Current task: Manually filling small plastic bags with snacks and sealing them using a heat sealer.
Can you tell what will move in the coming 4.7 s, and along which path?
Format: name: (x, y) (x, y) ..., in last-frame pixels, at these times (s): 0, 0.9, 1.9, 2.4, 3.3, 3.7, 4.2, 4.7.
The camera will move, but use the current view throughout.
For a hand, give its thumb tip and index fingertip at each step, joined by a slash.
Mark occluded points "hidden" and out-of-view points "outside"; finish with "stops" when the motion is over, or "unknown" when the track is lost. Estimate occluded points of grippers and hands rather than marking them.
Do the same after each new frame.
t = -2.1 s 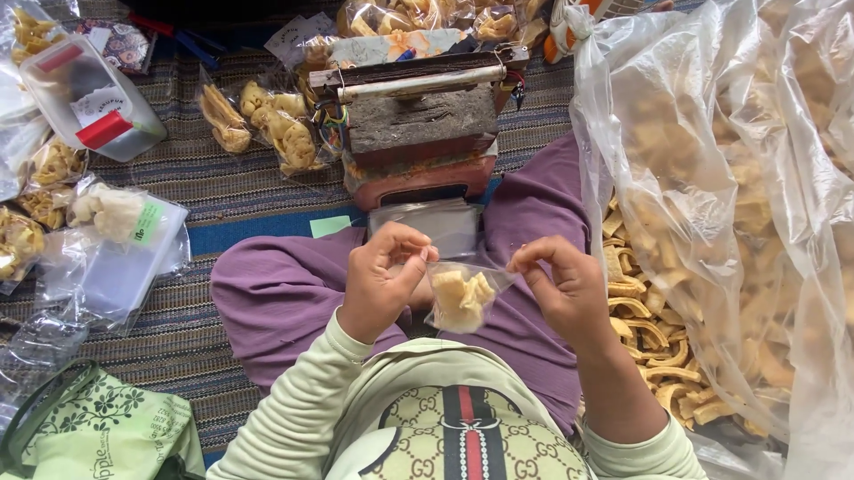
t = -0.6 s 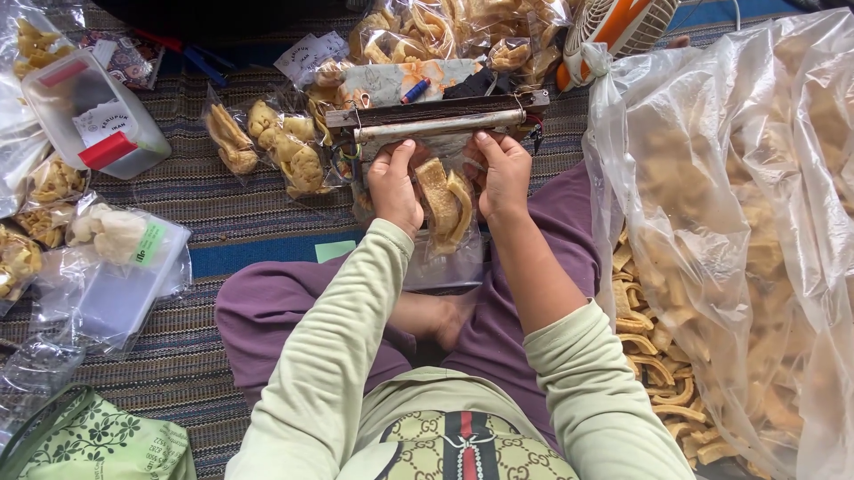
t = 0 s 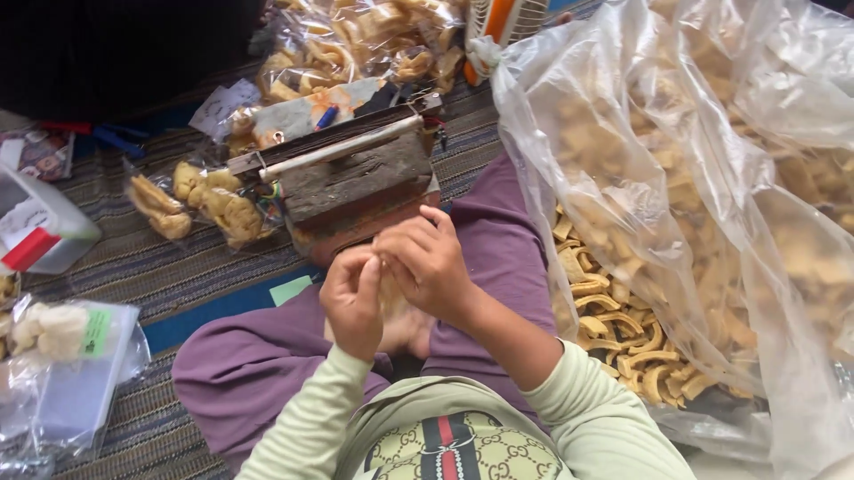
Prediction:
small clear plastic bag of snacks: (396, 304) (381, 368) (382, 389) hidden hidden hidden hidden hidden
left hand: (379, 258)/(381, 257) (297, 371)/(293, 359) (386, 474)/(365, 346) (190, 423)/(215, 419) (180, 430)/(215, 410) (181, 423)/(210, 404) (169, 432)/(196, 412) (327, 299)/(323, 301)
right hand: (379, 252)/(372, 248) (417, 416)/(396, 347) (425, 399)/(408, 380) (461, 276)/(442, 244) (638, 352)/(647, 336) (636, 368)/(650, 358) (629, 367)/(661, 357) (598, 345)/(618, 330)

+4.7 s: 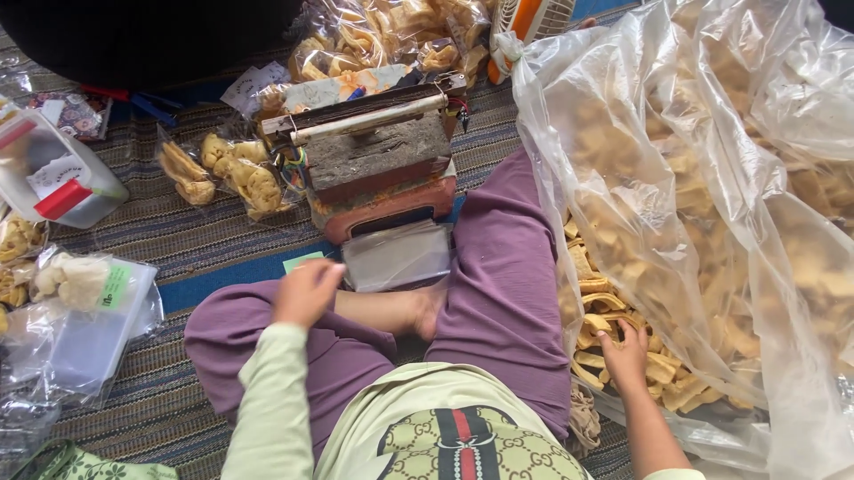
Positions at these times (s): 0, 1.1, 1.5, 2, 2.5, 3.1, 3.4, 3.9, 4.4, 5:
small clear plastic bag: hidden (392, 279) (373, 307) (371, 328) (374, 325) (366, 324) (372, 317) (366, 308) (410, 303) (445, 316)
curved yellow cracker: hidden hidden hidden hidden hidden hidden hidden (634, 298) (593, 242) (451, 293)
left hand: (339, 268)/(335, 272) (395, 278)/(387, 250) (350, 291)/(361, 273) (347, 317)/(357, 315) (352, 316)/(357, 306) (336, 308)/(338, 308) (337, 309)/(346, 306) (325, 306)/(332, 302) (385, 298)/(396, 292) (428, 329)/(440, 288)
right hand: (599, 332)/(619, 320) (590, 337)/(605, 313) (576, 327)/(595, 311) (594, 334)/(612, 304) (598, 330)/(618, 297) (619, 330)/(629, 314) (616, 335)/(629, 314) (646, 310)/(652, 303) (608, 252)/(607, 228) (461, 287)/(447, 274)

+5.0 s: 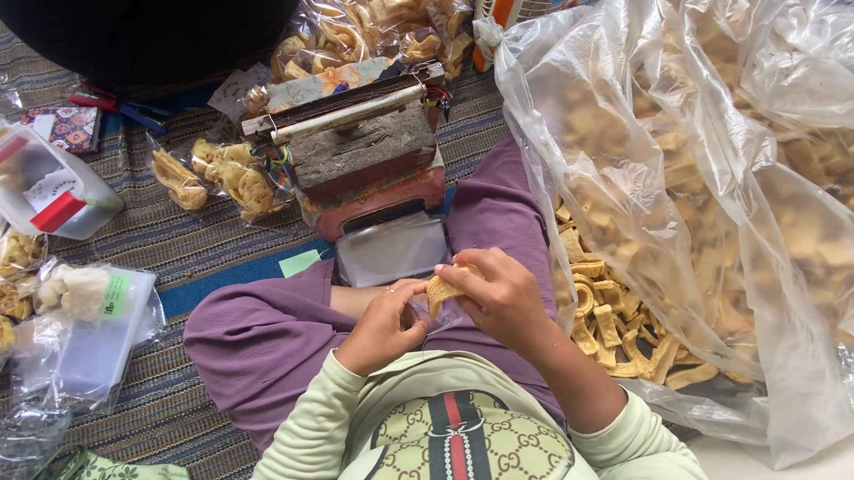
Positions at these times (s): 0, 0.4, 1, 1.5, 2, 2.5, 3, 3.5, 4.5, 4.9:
small clear plastic bag: (438, 313) (429, 302) (432, 299) (431, 295) (429, 327) (425, 309) (415, 290) (424, 274) (426, 269) (442, 309)
curved yellow cracker: (442, 291) (424, 287) (439, 293) (435, 287) (419, 332) (427, 326) (419, 309) (431, 293) (420, 291) (420, 321)
long yellow cracker: hidden hidden hidden hidden hidden hidden hidden (589, 264) (565, 202) (462, 297)
left hand: (423, 327)/(433, 286) (415, 308)/(417, 278) (435, 317)/(436, 281) (431, 310)/(428, 270) (430, 366)/(434, 301) (428, 352)/(433, 317) (421, 324)/(424, 290) (430, 311)/(429, 263) (422, 315)/(423, 259) (438, 337)/(442, 285)
right hand: (452, 284)/(436, 272) (454, 275)/(445, 252) (448, 277)/(445, 267) (439, 304)/(433, 272) (447, 340)/(449, 340) (585, 461)/(570, 427) (584, 383)/(578, 377) (599, 284)/(599, 273) (600, 224)/(608, 196) (512, 266)/(485, 264)

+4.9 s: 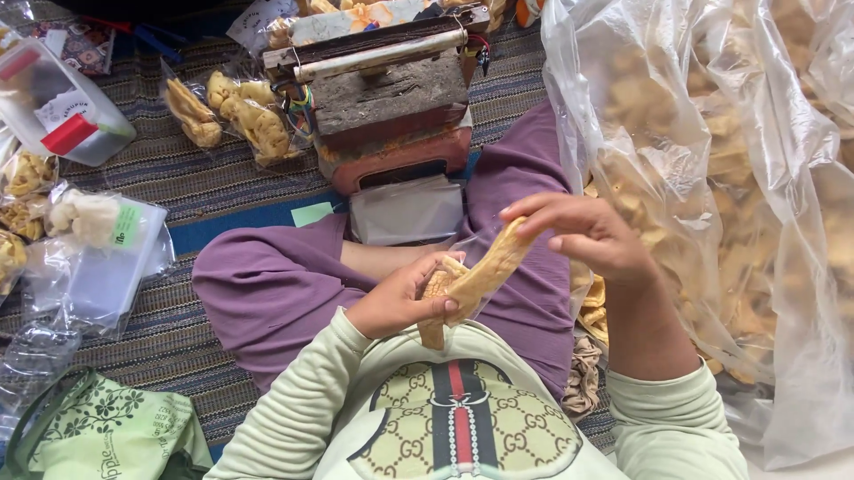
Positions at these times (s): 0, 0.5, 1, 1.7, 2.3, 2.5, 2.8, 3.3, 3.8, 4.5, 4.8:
small clear plastic bag: (464, 280) (457, 300) (474, 274) (432, 263) (427, 262) (432, 265) (426, 264) (424, 263) (443, 260) (469, 262) (468, 262)
curved yellow cracker: (439, 291) (444, 305) (469, 274) (441, 286) (441, 293) (445, 295) (439, 294) (440, 293) (444, 274) (471, 289) (471, 288)
long yellow cracker: (488, 269) (467, 290) (477, 274) (423, 249) (419, 252) (424, 254) (417, 253) (417, 253) (432, 260) (466, 249) (463, 254)
small cracker piece: hidden hidden hidden hidden hidden hidden (694, 276) (655, 264) (625, 242) hidden hidden
left hand: (456, 308)/(465, 256) (464, 322)/(466, 266) (463, 301)/(464, 243) (440, 297)/(433, 247) (429, 289)/(435, 241) (434, 290)/(438, 244) (427, 287)/(432, 242) (425, 285)/(430, 244) (454, 296)/(436, 235) (460, 261)/(471, 233) (460, 264)/(472, 240)
right hand: (547, 242)/(517, 237) (478, 264)/(483, 265) (499, 247)/(491, 251) (696, 260)/(711, 238) (678, 291)/(679, 282) (660, 281)/(658, 278) (686, 281)/(672, 273) (639, 263)/(647, 257) (623, 251)/(622, 238) (524, 227)/(509, 206) (513, 222)/(507, 223)

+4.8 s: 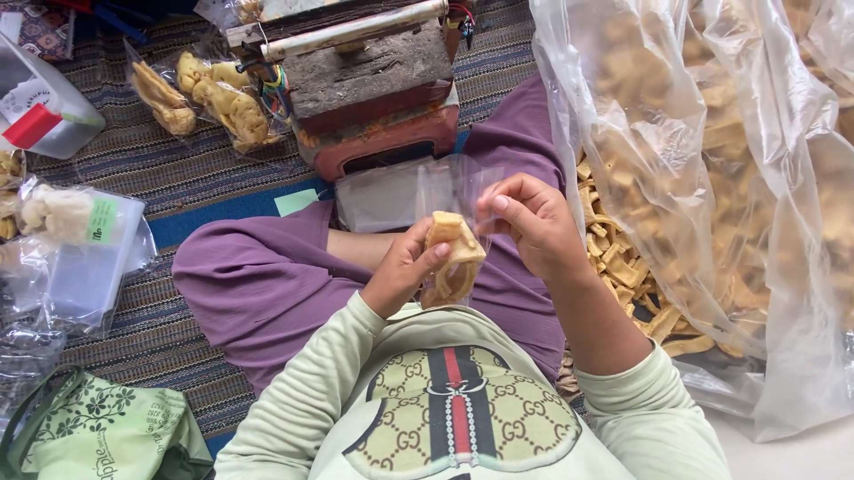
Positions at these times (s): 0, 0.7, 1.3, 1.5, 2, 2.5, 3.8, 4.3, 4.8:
small clear plastic bag: (452, 243) (452, 242) (423, 237) (410, 199) (386, 125) (388, 125) (407, 250) (418, 277) (401, 297)
left hand: (444, 245)/(456, 220) (431, 242)/(435, 234) (384, 230)/(393, 216) (377, 196)/(382, 198) (336, 70)/(338, 72) (337, 73)/(339, 76) (387, 226)/(393, 230) (351, 276)/(350, 260) (427, 306)/(415, 279)
right hand: (497, 199)/(491, 200) (481, 258)/(482, 248) (465, 237)/(464, 233) (449, 198)/(440, 198) (410, 46)/(412, 52) (413, 48)/(413, 53) (427, 223)/(423, 220) (406, 313)/(394, 271) (409, 320)/(395, 288)

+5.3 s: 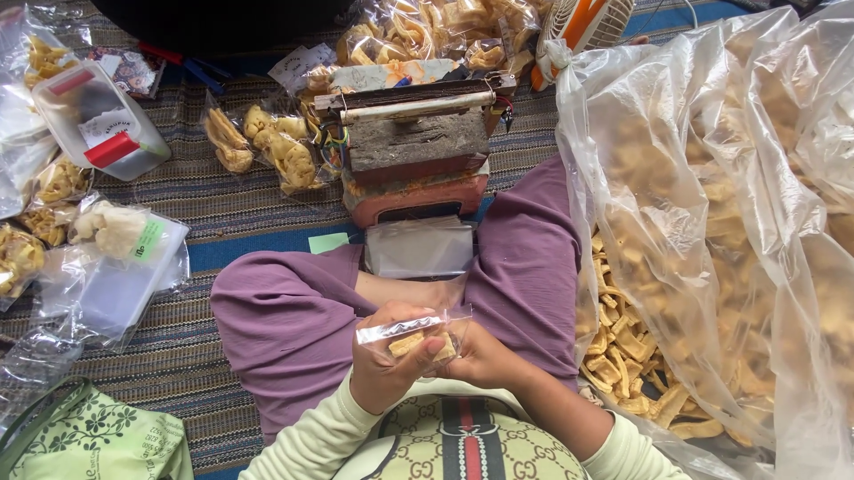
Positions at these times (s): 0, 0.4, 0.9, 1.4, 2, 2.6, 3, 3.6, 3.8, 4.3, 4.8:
small clear plastic bag: hidden hidden hidden hidden hidden (378, 257) (389, 257) (391, 276) (474, 325) (497, 355) (428, 296)
handful of yellow crackers: hidden hidden hidden hidden hidden hidden hidden hidden hidden (641, 313) (639, 280)
left hand: (441, 342)/(430, 315) (434, 341)/(428, 305) (421, 294)/(411, 255) (415, 274)/(402, 243) (406, 269)/(398, 240) (363, 253)/(357, 243) (359, 256)/(356, 252) (385, 285)/(374, 264) (472, 333)/(477, 314) (473, 347)/(458, 294) (408, 274)/(398, 241)
right hand: (434, 370)/(426, 357) (435, 367)/(432, 359) (592, 183)/(584, 159) (599, 406)/(600, 401) (575, 393)/(569, 396) (606, 301)/(634, 280) (581, 313)/(591, 298) (569, 341)/(584, 315) (581, 338)/(587, 319) (633, 321)/(650, 304) (643, 281)/(653, 263)

